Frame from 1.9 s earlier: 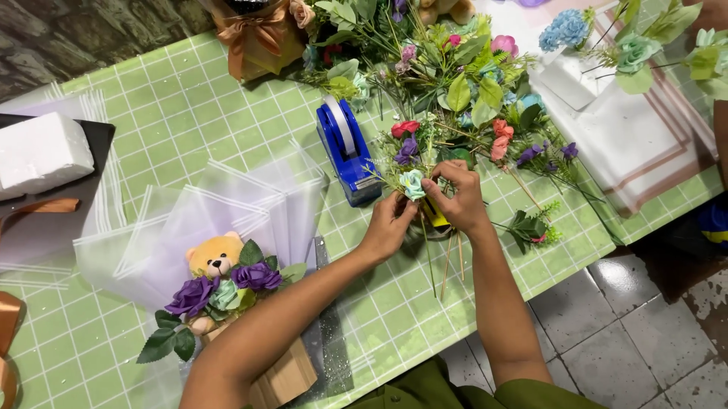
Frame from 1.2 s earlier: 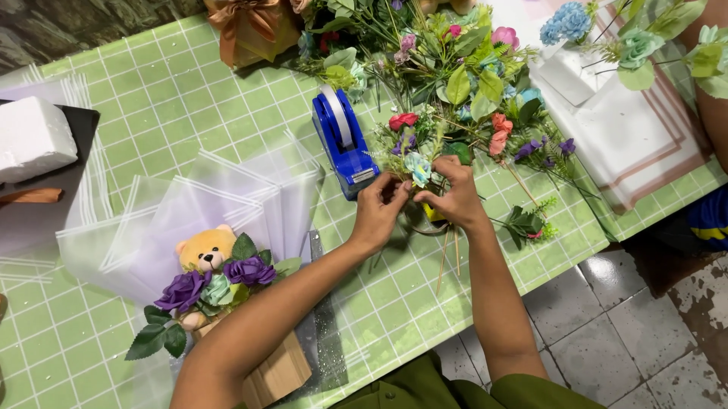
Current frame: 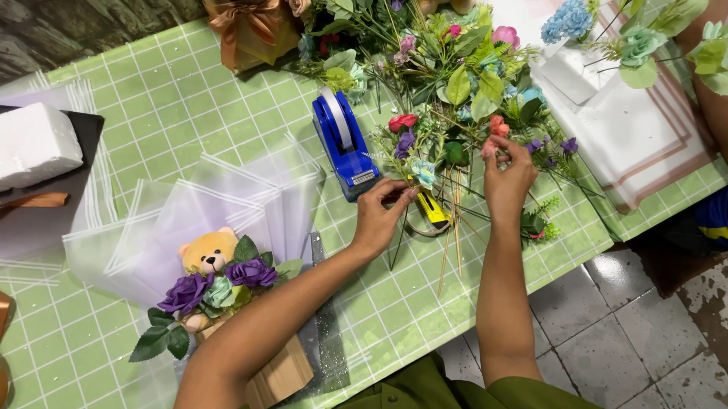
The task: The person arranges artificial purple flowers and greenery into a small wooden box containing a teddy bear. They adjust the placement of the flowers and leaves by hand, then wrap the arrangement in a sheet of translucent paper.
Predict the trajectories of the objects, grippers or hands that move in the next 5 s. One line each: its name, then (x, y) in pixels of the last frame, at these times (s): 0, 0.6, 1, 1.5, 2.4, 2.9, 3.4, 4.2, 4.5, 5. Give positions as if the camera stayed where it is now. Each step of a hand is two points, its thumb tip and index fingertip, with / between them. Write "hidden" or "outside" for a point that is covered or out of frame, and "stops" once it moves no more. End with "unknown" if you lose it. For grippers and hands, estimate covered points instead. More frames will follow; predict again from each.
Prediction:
mint-blue artificial rose stem: (422, 174) (416, 168) (420, 160) (467, 140) (416, 117) (406, 118) (408, 130) stops
purple flower sprig with fern: (405, 142) (405, 142) (405, 142) (405, 142) (456, 116) (486, 101) (459, 113) (457, 130) (446, 122) (443, 121)
purple flower sprig with greenery: (535, 147) (535, 147) (535, 147) (535, 147) (535, 147) (535, 147) (535, 147) (535, 147) (527, 150) (492, 132)
left hand: (414, 188)/(411, 187) (408, 187)/(406, 177) (412, 188)/(409, 173) (423, 205)/(427, 194) (412, 190)/(409, 186) (413, 193)/(409, 189) (416, 201)/(411, 189) (417, 196)/(421, 199) (412, 191)/(419, 196) (403, 188)/(416, 192)
right hand: (486, 155)/(490, 140) (430, 169)/(434, 144) (431, 163)/(434, 160) (492, 135)/(510, 123) (443, 161)/(443, 156) (481, 138)/(469, 140) (440, 156)/(446, 165) (442, 149)/(438, 167) (517, 148)/(521, 143) (483, 144)/(480, 132)

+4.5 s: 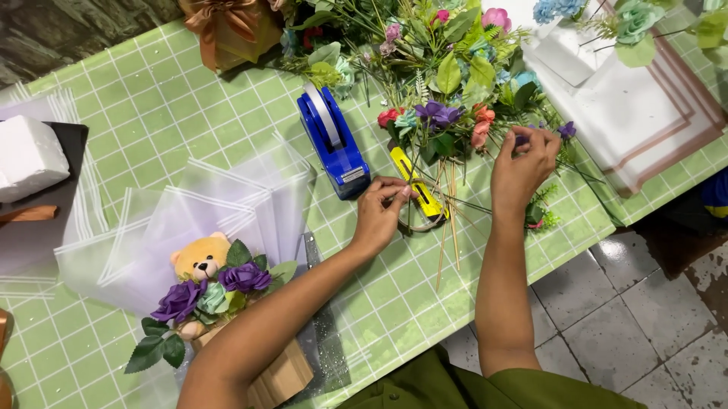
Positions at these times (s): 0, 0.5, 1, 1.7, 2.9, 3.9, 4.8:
purple flower sprig with fern: (437, 115) (434, 114) (412, 112) (427, 115) (386, 105) (276, 207) (298, 211)
purple flower sprig with greenery: (523, 140) (484, 124) (446, 141) (506, 123) (413, 144) (295, 229) (313, 234)
wooden box bouquet with teddy bear: (227, 317) (227, 317) (227, 317) (227, 317) (227, 317) (243, 320) (225, 282)
left hand: (407, 187)/(414, 191) (397, 184)/(411, 188) (394, 186)/(400, 182) (390, 182)/(402, 186) (374, 190)/(390, 197) (300, 384)/(228, 356) (239, 352)/(190, 305)
right hand: (514, 137)/(518, 131) (478, 134)/(474, 122) (441, 141)/(444, 142) (484, 132)/(482, 130) (382, 181)/(373, 175) (281, 264)/(293, 275) (292, 265)/(305, 279)

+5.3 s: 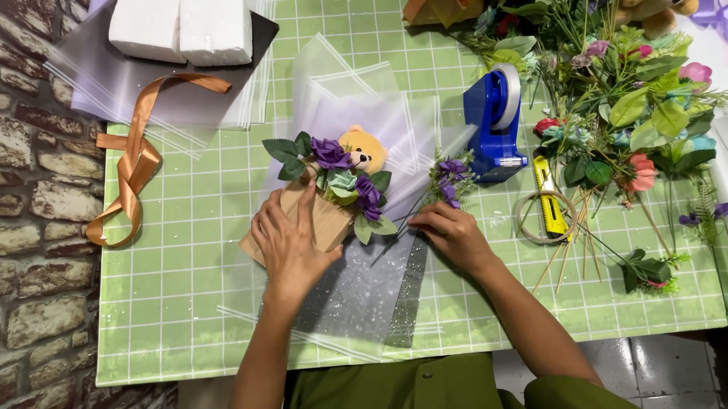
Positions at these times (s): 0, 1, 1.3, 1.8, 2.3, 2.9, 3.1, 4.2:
purple flower sprig with fern: (452, 170) (454, 193) (455, 201) (436, 180) (416, 157) (404, 131) (401, 129) (398, 137)
left hand: (338, 252)/(308, 183) (328, 259)/(315, 189) (316, 253)/(300, 180) (322, 253)/(304, 186) (324, 253)/(288, 187) stops
right hand: (415, 224)/(409, 222) (381, 213)/(376, 212) (396, 205)/(398, 208) (404, 196)/(399, 200) (353, 174)/(361, 179) (351, 163)/(358, 167) (353, 162)/(356, 167) (346, 168)/(351, 172)

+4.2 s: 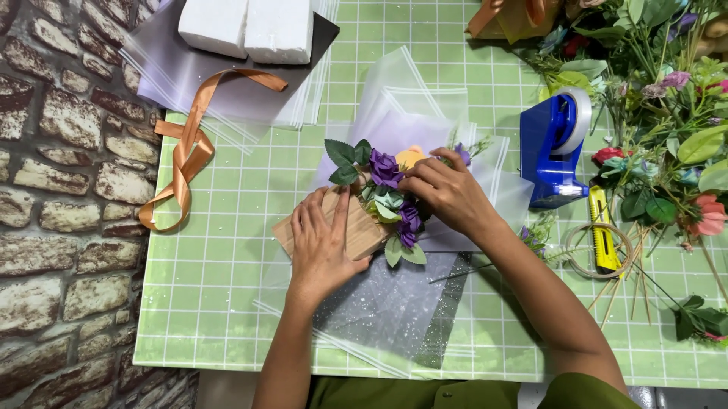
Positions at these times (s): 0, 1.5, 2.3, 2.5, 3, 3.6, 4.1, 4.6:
purple flower sprig with fern: (461, 156) hidden (443, 163) (441, 162) (439, 167) (437, 172) (414, 172) (395, 198)
right hand: (403, 181)/(407, 186) (402, 180)/(410, 187) (418, 176)/(415, 173) (415, 176)/(413, 174) (393, 190)/(396, 190) (433, 179)/(428, 172) (406, 183)/(414, 187) (404, 201)/(400, 197)

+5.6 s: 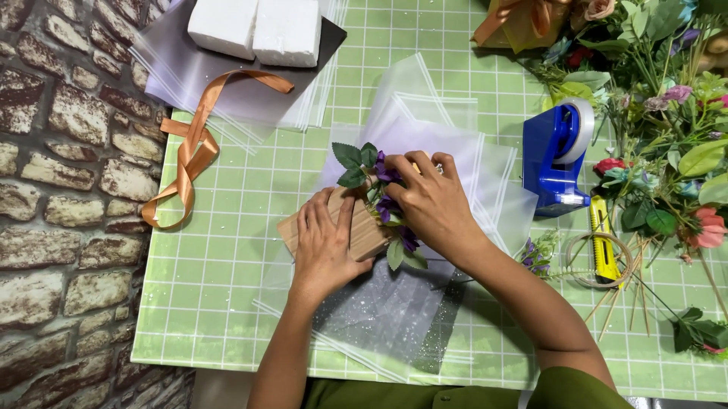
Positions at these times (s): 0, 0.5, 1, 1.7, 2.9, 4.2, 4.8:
purple flower sprig with fern: (390, 203) (398, 194) (400, 197) (403, 190) (396, 199) stops
right hand: (397, 187)/(398, 197) (429, 178)/(429, 175) (414, 203)/(410, 203) (424, 196)/(417, 189) (406, 220)/(401, 213) (404, 229)/(399, 200) (433, 239)/(415, 209)

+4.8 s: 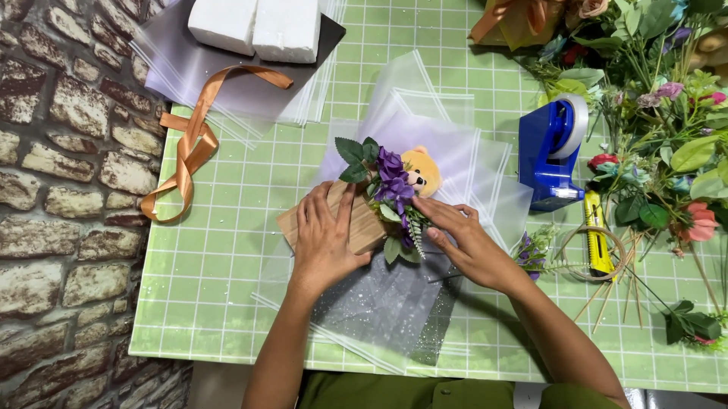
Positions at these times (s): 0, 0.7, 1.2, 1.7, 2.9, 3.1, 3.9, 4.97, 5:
purple flower sprig with greenery: (530, 253) (538, 246) (533, 208) (484, 199) (498, 193) (498, 193) (487, 194) (473, 200) (473, 201)
right hand: (429, 232)/(412, 203) (465, 277)/(471, 274) (460, 210)/(431, 201) (418, 203)/(408, 209) (432, 198)/(421, 203) (432, 198)/(421, 203) (424, 199)/(415, 206) (451, 201)/(451, 198) (450, 201)/(451, 199)

